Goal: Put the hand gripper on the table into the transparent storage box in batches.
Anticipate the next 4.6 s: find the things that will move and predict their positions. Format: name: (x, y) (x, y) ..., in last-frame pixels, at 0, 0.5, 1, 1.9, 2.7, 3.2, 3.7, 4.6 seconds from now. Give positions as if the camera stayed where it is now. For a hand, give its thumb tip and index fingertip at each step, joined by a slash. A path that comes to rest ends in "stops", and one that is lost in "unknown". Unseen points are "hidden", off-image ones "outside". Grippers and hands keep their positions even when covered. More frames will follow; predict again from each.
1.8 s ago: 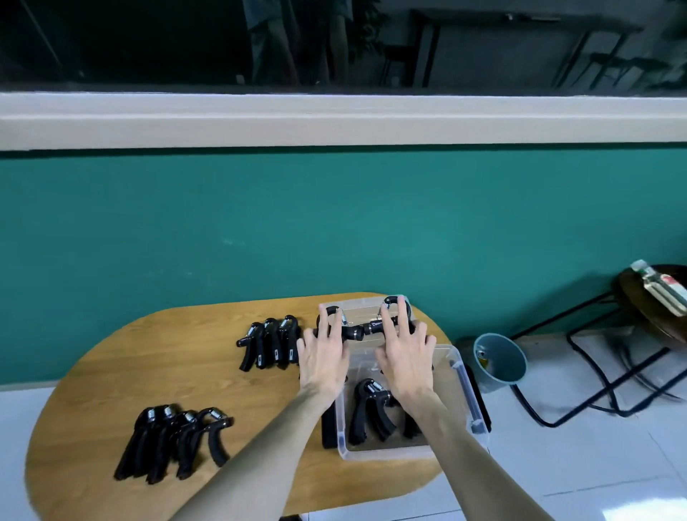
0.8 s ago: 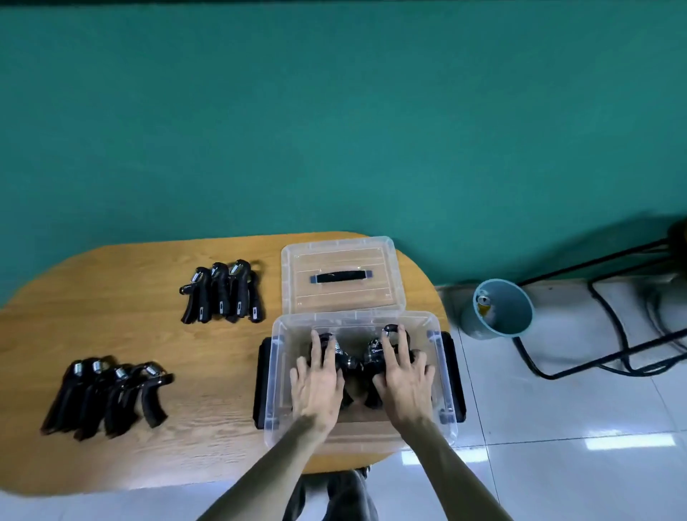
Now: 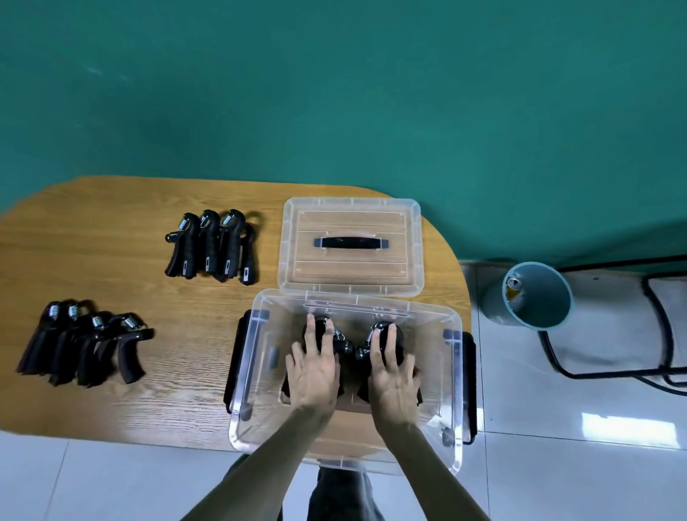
black hand gripper with counter: (185, 243) (185, 243) (185, 243) (185, 243) (185, 243) (185, 243) (185, 243) (179, 259)
left hand: (329, 355)/(323, 320) (339, 358)/(319, 321) (270, 314)/(261, 282) outside outside (25, 320)/(16, 293) (49, 329)/(33, 303) (43, 331)/(30, 305)
right hand: (388, 397)/(381, 337) (363, 363)/(378, 335) (306, 320)/(321, 303) outside (17, 259)/(56, 232) (112, 253)/(130, 230) (166, 255)/(172, 223) (181, 275)/(165, 239)

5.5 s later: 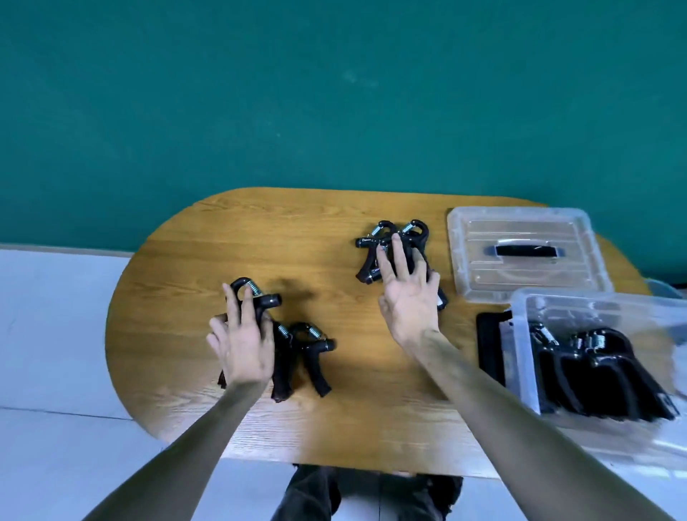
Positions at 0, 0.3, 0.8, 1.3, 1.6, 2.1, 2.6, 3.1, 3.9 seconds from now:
black hand gripper: (245, 320) (345, 320) (596, 343) (618, 370) (596, 362) (567, 359) (569, 357) (564, 360) (564, 360)
black hand gripper with counter: (403, 276) (488, 291) outside outside (665, 367) (631, 368) (621, 366) stops
left hand: (260, 316)/(242, 289) (362, 319)/(343, 286) (605, 346)/(587, 295) (624, 369)/(609, 325) (602, 362)/(589, 321) (567, 364)/(560, 324) (584, 357)/(560, 327) (602, 344)/(567, 313) (390, 281)/(369, 260)
right hand: (395, 299)/(387, 247) (477, 323)/(482, 256) (683, 390)/outside outside (655, 398)/(658, 340) (623, 382)/(627, 333) (607, 403)/(612, 347) (649, 356)/(633, 338) (467, 276)/(460, 243)

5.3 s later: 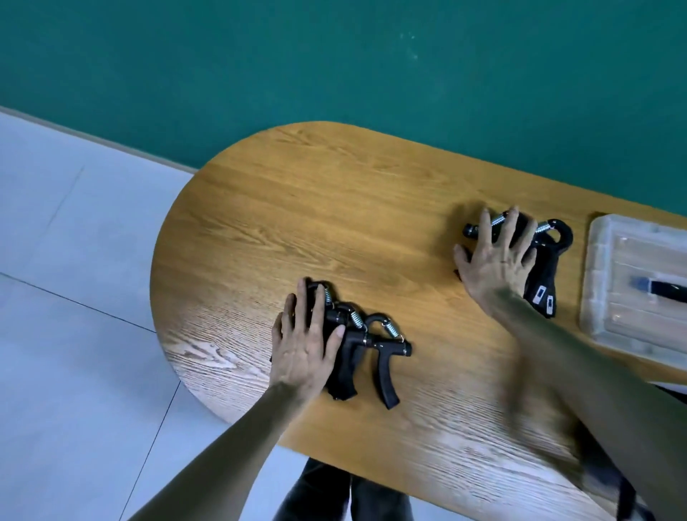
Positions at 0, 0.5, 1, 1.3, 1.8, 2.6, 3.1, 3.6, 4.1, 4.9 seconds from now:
black hand gripper: (309, 328) (309, 328) (308, 329) (308, 332) (319, 323) outside outside outside outside outside
black hand gripper with counter: (500, 247) (500, 247) (480, 271) (485, 286) (508, 315) outside outside outside outside outside

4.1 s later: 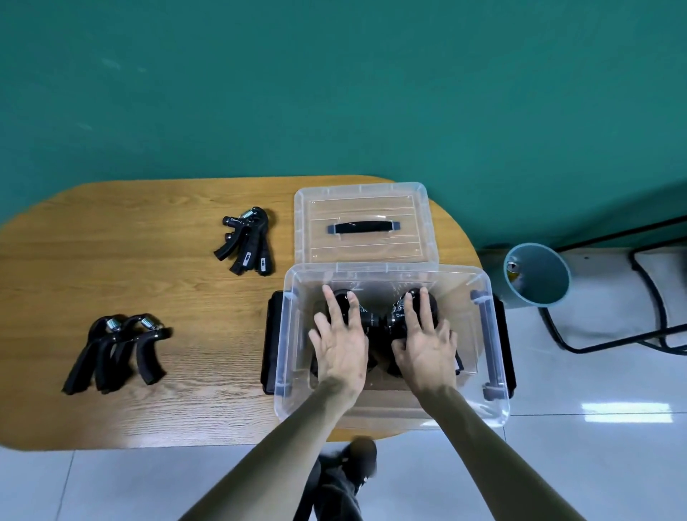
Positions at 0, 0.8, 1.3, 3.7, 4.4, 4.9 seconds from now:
black hand gripper with counter: (245, 236) (245, 236) (245, 236) (245, 236) (215, 251) (187, 265)
left hand: (345, 336)/(346, 292) (365, 309)/(354, 263) (284, 247)/(265, 180) (109, 347)/(97, 319) unknown
right hand: (400, 349)/(411, 303) (422, 327)/(437, 279) (366, 231)/(396, 153) unknown

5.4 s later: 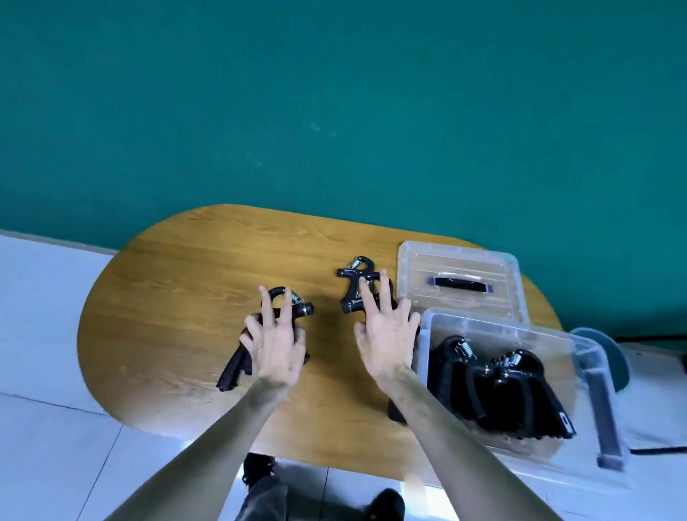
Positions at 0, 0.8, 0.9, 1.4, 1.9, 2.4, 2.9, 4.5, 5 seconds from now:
black hand gripper: (278, 324) (493, 326) (503, 333) (491, 380) (470, 375) (469, 375) stops
black hand gripper with counter: (377, 312) (584, 327) (594, 340) (574, 389) (536, 388) stops
left hand: (293, 326)/(282, 288) (506, 329)/(501, 279) (516, 336)/(511, 289) (505, 381)/(501, 340) (484, 379)/(482, 340) (489, 372)/(481, 339) (464, 336)/(449, 306) (272, 348)/(255, 323) (268, 350)/(256, 325)
right hand: (366, 324)/(369, 281) (570, 350)/(586, 292) (580, 360)/(598, 303) (567, 407)/(575, 358) (530, 396)/(536, 355) (522, 384)/(531, 352) (485, 346)/(491, 314) unknown

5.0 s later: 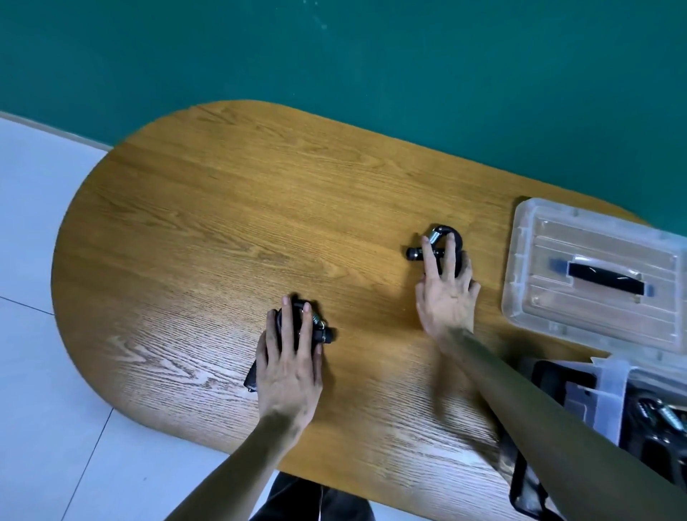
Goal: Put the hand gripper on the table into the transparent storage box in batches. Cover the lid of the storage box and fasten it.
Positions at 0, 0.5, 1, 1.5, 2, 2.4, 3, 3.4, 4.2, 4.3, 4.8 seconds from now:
black hand gripper: (293, 344) (292, 340) (292, 327) (400, 311) outside (675, 431) (595, 422) (598, 425) (585, 429) stops
black hand gripper with counter: (441, 262) (419, 292) (432, 312) (573, 330) outside outside (681, 446) (678, 441) (671, 457) stops
left hand: (315, 346)/(300, 307) (290, 366)/(297, 305) (306, 335)/(301, 279) (453, 339)/(444, 238) outside outside (665, 488)/outside outside outside outside (607, 255)/(596, 211)
right hand: (424, 285)/(431, 239) (404, 313)/(411, 265) (417, 350)/(431, 290) (564, 416)/(630, 310) outside outside outside outside outside outside outside

